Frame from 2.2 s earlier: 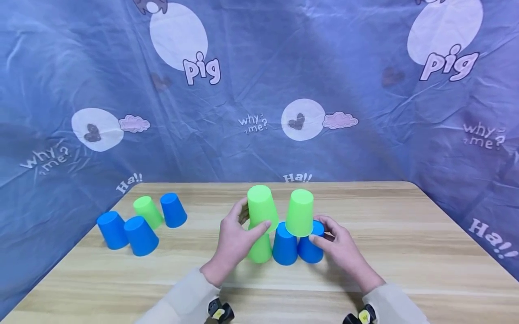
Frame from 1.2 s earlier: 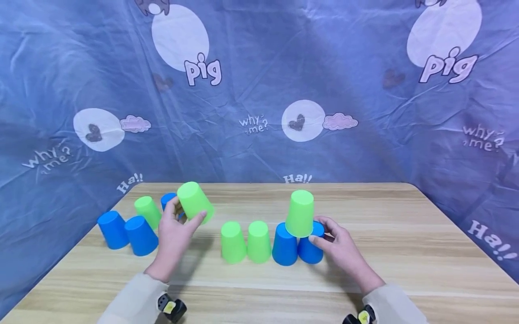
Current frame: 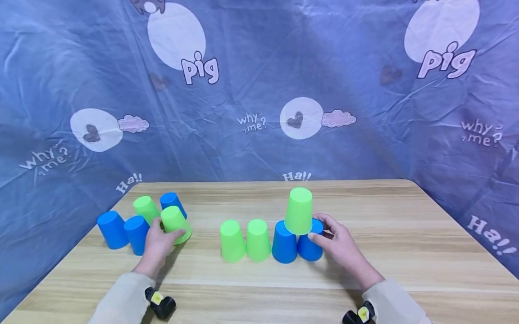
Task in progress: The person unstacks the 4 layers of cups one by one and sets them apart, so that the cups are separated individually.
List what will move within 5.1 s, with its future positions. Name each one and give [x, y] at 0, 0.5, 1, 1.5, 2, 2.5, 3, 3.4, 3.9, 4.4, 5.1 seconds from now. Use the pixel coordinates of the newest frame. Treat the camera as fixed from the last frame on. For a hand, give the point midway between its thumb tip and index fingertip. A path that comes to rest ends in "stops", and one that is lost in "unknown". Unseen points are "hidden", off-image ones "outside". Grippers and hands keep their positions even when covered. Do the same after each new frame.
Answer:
green plastic cup: [298, 212] [298, 212] [298, 212] [298, 212] [298, 212] [298, 212] [300, 211] [300, 210] [293, 202] [259, 193] [212, 196]
left hand: [173, 226] [172, 228] [169, 213] [213, 192] [268, 197] [304, 198] [309, 202] [310, 201] [302, 195] [268, 188] [217, 191]

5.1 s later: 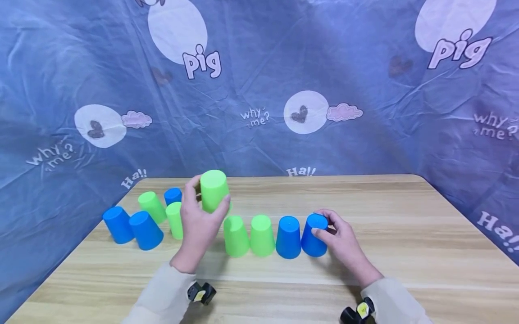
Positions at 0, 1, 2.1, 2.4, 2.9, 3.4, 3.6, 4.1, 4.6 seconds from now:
green plastic cup: [215, 193] [127, 212] [74, 243] [86, 249] stops
left hand: [220, 187] [124, 206] [68, 238] [78, 243] [82, 250] [74, 241] [83, 218] [178, 205] [223, 218]

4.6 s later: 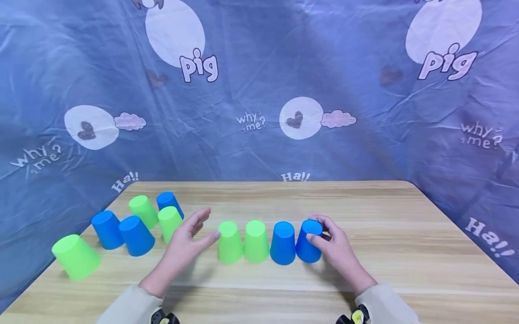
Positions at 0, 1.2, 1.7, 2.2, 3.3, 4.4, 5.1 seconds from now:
green plastic cup: [230, 243] [231, 242] [226, 242] [203, 242] [129, 247] [109, 257] [108, 260]
left hand: [218, 222] [235, 235] [229, 233] [205, 232] [126, 234] [101, 245] [98, 248]

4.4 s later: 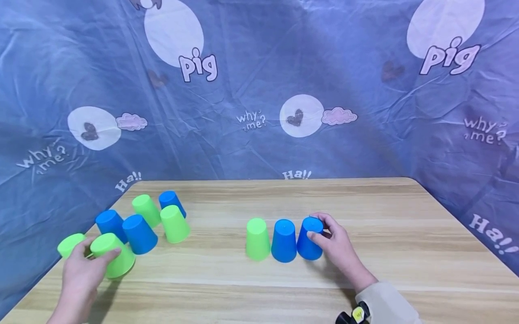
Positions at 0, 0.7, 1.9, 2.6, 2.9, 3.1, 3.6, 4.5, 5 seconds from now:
left hand: [104, 244] [102, 247] [210, 218] [250, 226] [256, 226] [261, 224] stops

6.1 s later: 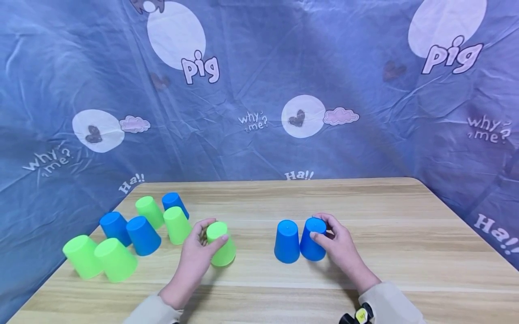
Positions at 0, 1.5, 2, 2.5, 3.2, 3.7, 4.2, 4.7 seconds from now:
green plastic cup: [221, 244] [156, 252] stops
left hand: [224, 229] [153, 236] [151, 237] [150, 237] [181, 221] [233, 218] [281, 224] [298, 228]

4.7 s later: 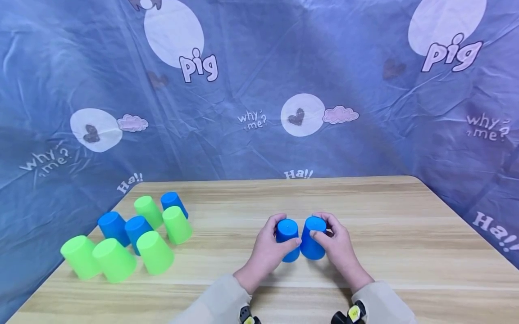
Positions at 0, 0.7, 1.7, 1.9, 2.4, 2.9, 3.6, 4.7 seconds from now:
blue plastic cup: [288, 240] [285, 241] [218, 236] [205, 242] [174, 263] [129, 278] stops
blue plastic cup: [313, 238] [313, 238] [313, 238] [313, 238] [313, 238] [313, 238] [313, 238] [293, 224]
left hand: [298, 227] [295, 227] [220, 223] [208, 227] [174, 245] [126, 256] [116, 261] [121, 262]
right hand: [318, 223] [319, 223] [319, 223] [319, 223] [319, 223] [319, 223] [319, 223] [300, 210]

